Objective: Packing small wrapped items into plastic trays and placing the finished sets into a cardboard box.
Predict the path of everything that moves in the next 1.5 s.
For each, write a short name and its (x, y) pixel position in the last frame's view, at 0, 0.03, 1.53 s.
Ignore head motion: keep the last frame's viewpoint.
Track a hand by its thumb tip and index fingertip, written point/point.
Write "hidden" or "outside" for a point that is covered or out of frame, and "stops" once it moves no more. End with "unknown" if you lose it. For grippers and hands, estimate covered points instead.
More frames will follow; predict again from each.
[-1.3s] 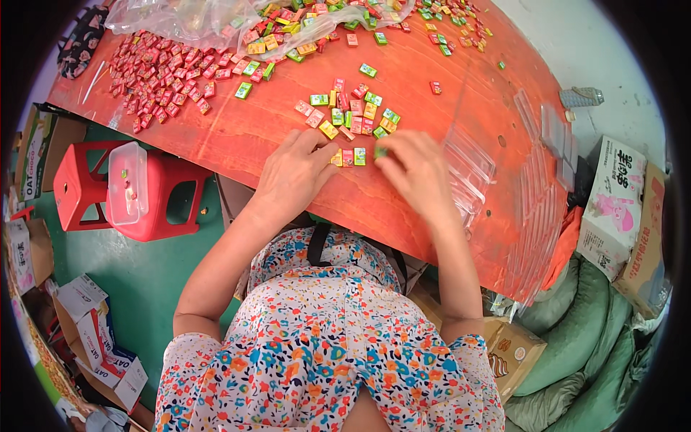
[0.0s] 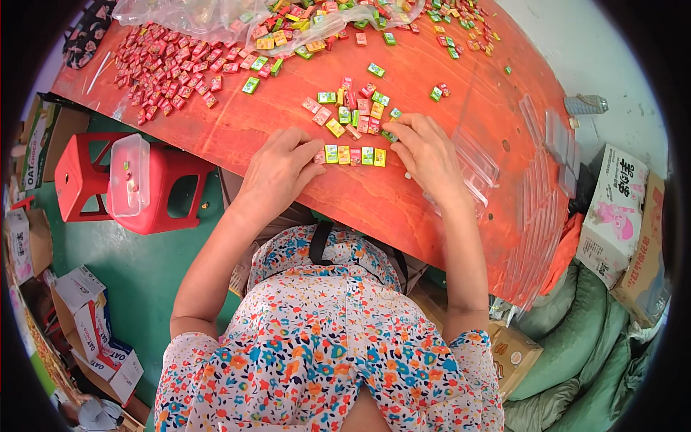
red wrapped candy: (374, 126) (374, 126) (388, 159)
left hand: (317, 165)/(316, 147) (317, 165)/(316, 147) (335, 167)/(328, 138)
right hand: (396, 146)/(392, 126) (397, 146)/(393, 126) (384, 167)/(387, 144)

